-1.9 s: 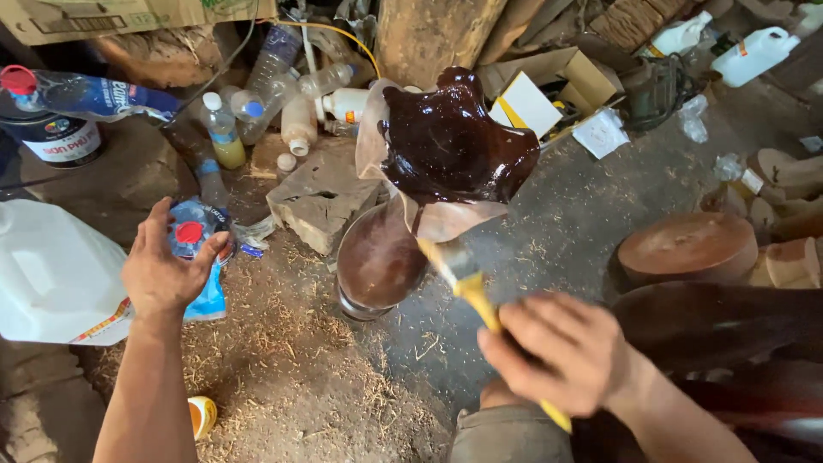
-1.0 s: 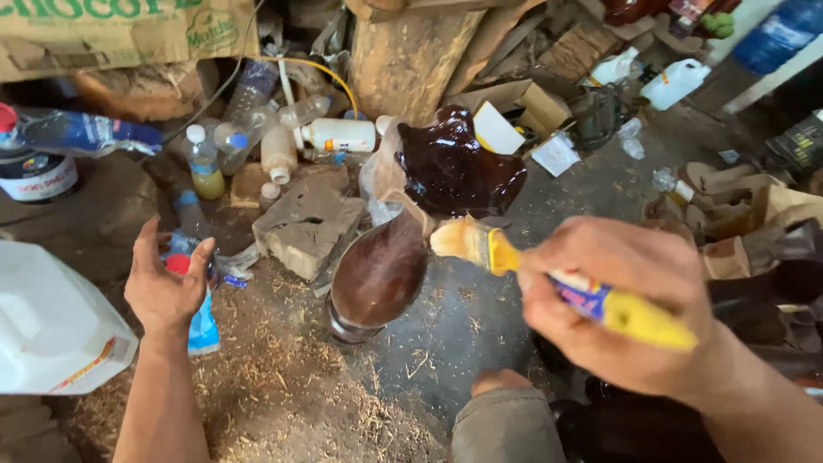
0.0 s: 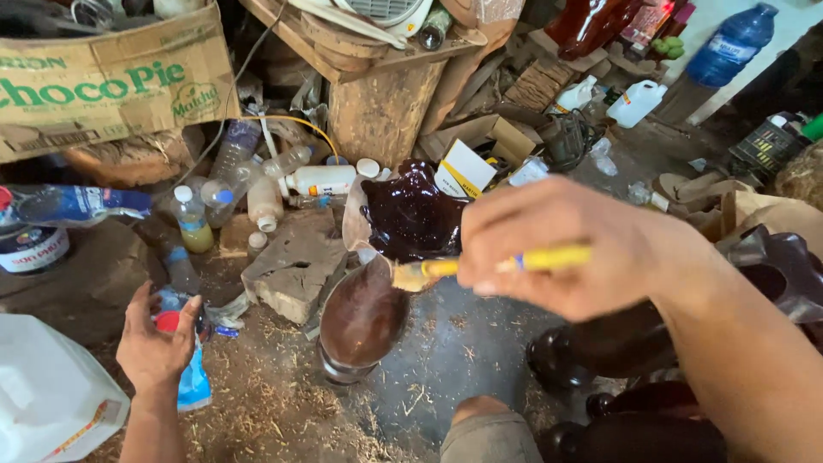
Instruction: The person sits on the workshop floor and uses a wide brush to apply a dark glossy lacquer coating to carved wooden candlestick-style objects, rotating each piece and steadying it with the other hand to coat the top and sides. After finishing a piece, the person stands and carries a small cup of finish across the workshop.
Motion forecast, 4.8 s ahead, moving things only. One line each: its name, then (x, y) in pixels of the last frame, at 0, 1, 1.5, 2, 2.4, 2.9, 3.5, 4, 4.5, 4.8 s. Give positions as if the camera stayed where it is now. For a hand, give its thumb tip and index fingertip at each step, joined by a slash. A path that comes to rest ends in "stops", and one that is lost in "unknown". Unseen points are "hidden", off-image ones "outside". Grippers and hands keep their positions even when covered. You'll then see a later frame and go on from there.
yellow-handled paintbrush: (476, 266) (534, 225) (572, 205) (552, 242) (554, 239) (558, 202) (447, 160) (504, 144) (449, 353) (482, 362)
left hand: (196, 301)/(147, 288) (191, 303)/(145, 297) (189, 302)/(146, 294) (145, 330)/(108, 323) (130, 334)/(92, 327) (167, 324)/(130, 318) (182, 314)/(142, 296) (186, 318)/(149, 302) (180, 341)/(147, 327) (188, 333)/(153, 317)
right hand: (491, 279)/(490, 278) (520, 238)/(520, 227) (566, 197)/(580, 200) (567, 228)/(581, 238) (572, 246)/(580, 243) (549, 221)/(554, 209) (439, 167)/(444, 169) (494, 174)/(491, 171) (465, 374)/(467, 363) (460, 365)/(467, 367)

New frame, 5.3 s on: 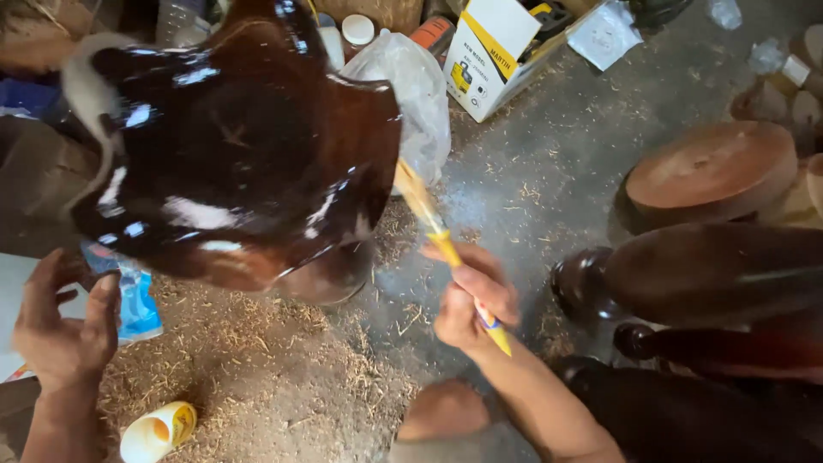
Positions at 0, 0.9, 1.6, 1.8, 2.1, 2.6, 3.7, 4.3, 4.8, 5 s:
yellow-handled paintbrush: (450, 255) (382, 169) (269, 199) (217, 311) (267, 218) (297, 230) (337, 151) (280, 318) (306, 152) (291, 102)
carved wooden vase with flared top: (264, 180) (211, 189) (139, 180) (163, 187) (117, 185) (127, 198) (168, 214) (203, 223) (169, 216) (159, 213)
left hand: (118, 283)/(78, 270) (295, 244)/(241, 173) (228, 240)/(197, 178) (226, 233)/(203, 179) (222, 247)/(190, 179) (235, 249)/(200, 188) (245, 254)/(218, 195) (265, 248)/(222, 191) (236, 248)/(219, 210) (240, 253)/(215, 201)
right hand: (441, 292)/(447, 280) (412, 208)/(400, 186) (310, 240)/(287, 227) (250, 334)/(237, 330) (299, 264)/(291, 256) (311, 273)/(306, 276) (360, 192)/(357, 182) (357, 400)/(299, 373) (332, 180)/(324, 181) (341, 138)/(325, 125)

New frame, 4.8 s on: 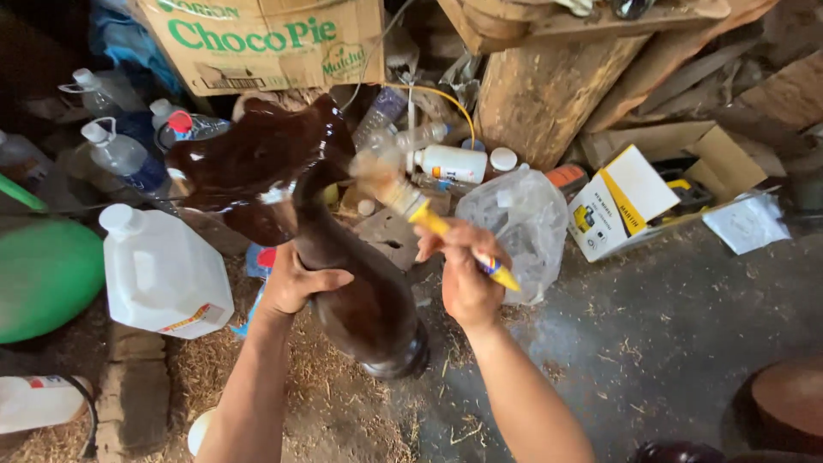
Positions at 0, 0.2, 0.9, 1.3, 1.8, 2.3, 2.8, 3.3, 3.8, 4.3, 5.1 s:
yellow-handled paintbrush: (433, 223) (435, 184) (392, 326) (402, 259) (475, 272) (492, 255) (535, 294) (532, 305) (468, 345) (658, 421) (662, 459)
carved wooden vase with flared top: (315, 238) (316, 232) (329, 211) (373, 196) (397, 209) (383, 211) (395, 214) (393, 219) (419, 228) (448, 271) (432, 262)
left hand: (343, 280)/(343, 247) (346, 285)/(346, 238) (374, 256)/(352, 227) (417, 228)/(385, 200) (434, 232)/(392, 199) (426, 235)/(383, 195) (432, 239)/(388, 201) (436, 246)/(389, 217) (458, 267)/(404, 227) (424, 314)/(365, 246) (465, 337)/(395, 286)
right hand: (445, 251)/(438, 249) (462, 220)/(453, 208) (406, 341)/(402, 342) (409, 292)/(410, 279) (465, 315)/(451, 284) (471, 282)/(463, 279) (524, 319)/(533, 315) (505, 330)/(503, 335) (474, 367)/(473, 366) (673, 447)/(676, 441) outside

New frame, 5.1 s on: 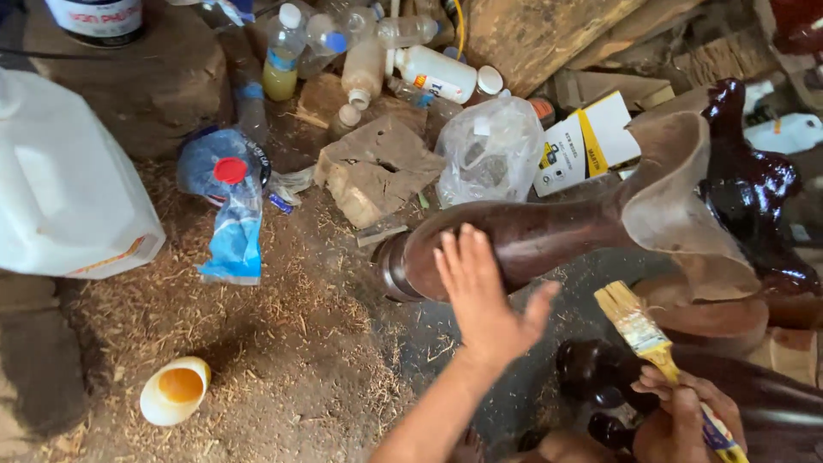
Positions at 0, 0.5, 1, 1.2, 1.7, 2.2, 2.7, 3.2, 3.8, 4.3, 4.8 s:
yellow-handled paintbrush: (669, 369) (677, 349) (658, 342) (707, 383) (710, 426) (693, 374) (593, 317) (611, 245) (589, 333) (611, 335) (619, 322)
carved wooden vase with flared top: (598, 219) (598, 219) (598, 219) (598, 219) (572, 202) (468, 239) (475, 118) (456, 165) (433, 157) (456, 162) (426, 167)
left hand: (554, 286)/(479, 233) (637, 440)/(647, 387) (481, 449)/(503, 428) (460, 402)/(484, 357) (534, 257)/(538, 196) (453, 236)/(444, 211) (466, 189)/(435, 185) (437, 227)/(426, 147) (429, 197)/(410, 151) (464, 176)/(442, 131) (453, 178)/(431, 129)
right hand: (697, 393)/(684, 384) (697, 373)/(690, 366) (690, 369)/(677, 352) (717, 408)/(722, 388) (691, 450)/(719, 450) (714, 405)/(705, 383) (598, 331)/(613, 316) (609, 284)/(633, 271) (584, 349)/(614, 355) (591, 351)/(613, 356) (614, 377)/(599, 346)

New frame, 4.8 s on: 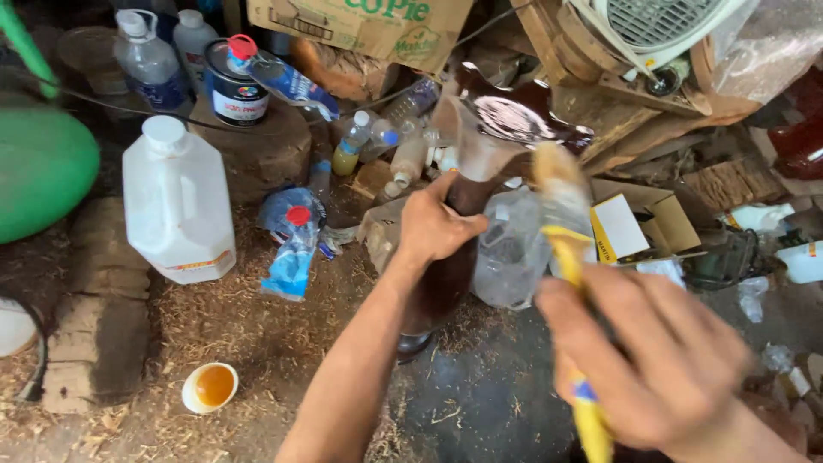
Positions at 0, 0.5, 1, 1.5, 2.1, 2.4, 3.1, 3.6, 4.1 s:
yellow-handled paintbrush: (570, 270) (595, 299) (543, 310) (521, 272) (492, 268) (542, 267) (662, 296) (657, 287) (784, 366)
carved wooden vase with flared top: (463, 206) (463, 208) (465, 212) (457, 212) (466, 205) (463, 217) (471, 221) (481, 228) (507, 277)
left hand: (482, 219)/(469, 186) (479, 224)/(469, 183) (483, 227)/(467, 197) (484, 228)/(462, 206) (495, 229)/(476, 183) (483, 237)/(463, 210) (493, 238)/(485, 214) (498, 253)/(486, 222) (519, 317)/(499, 263)
right hand: (569, 311)/(556, 280) (571, 327)/(569, 301) (552, 327)/(552, 309) (523, 298)/(529, 282) (488, 280)/(494, 280) (530, 286)/(536, 283) (654, 310)/(665, 297) (686, 317)/(710, 304) (758, 378)/(771, 375)

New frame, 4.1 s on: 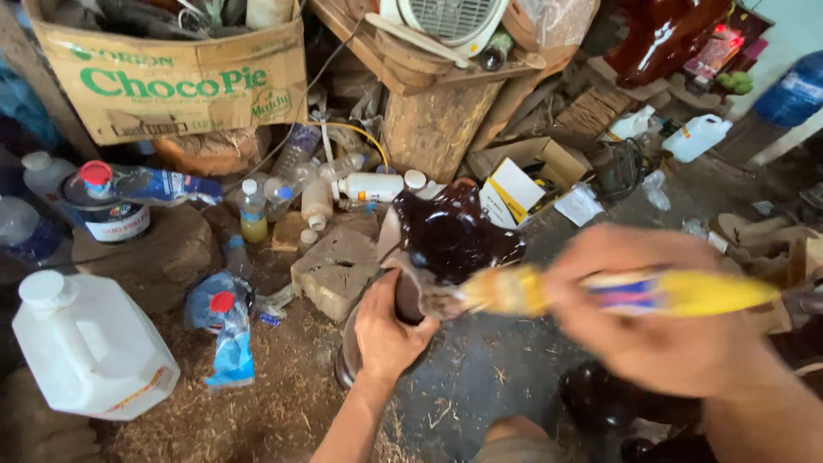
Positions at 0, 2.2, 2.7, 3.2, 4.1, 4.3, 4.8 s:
yellow-handled paintbrush: (572, 292) (493, 186) (536, 230) (609, 314) (426, 406) (493, 345) (588, 262)
carved wooden vase with flared top: (414, 283) (433, 264) stops
small white and yellow plastic cup: hidden hidden hidden outside (350, 401) (370, 383) (388, 355)
right hand: (561, 308)/(566, 302) (479, 213)/(473, 201) (529, 230)/(526, 229) (603, 314)/(589, 302) (422, 437)/(412, 405) (495, 357)/(498, 342) (592, 253)/(593, 245)

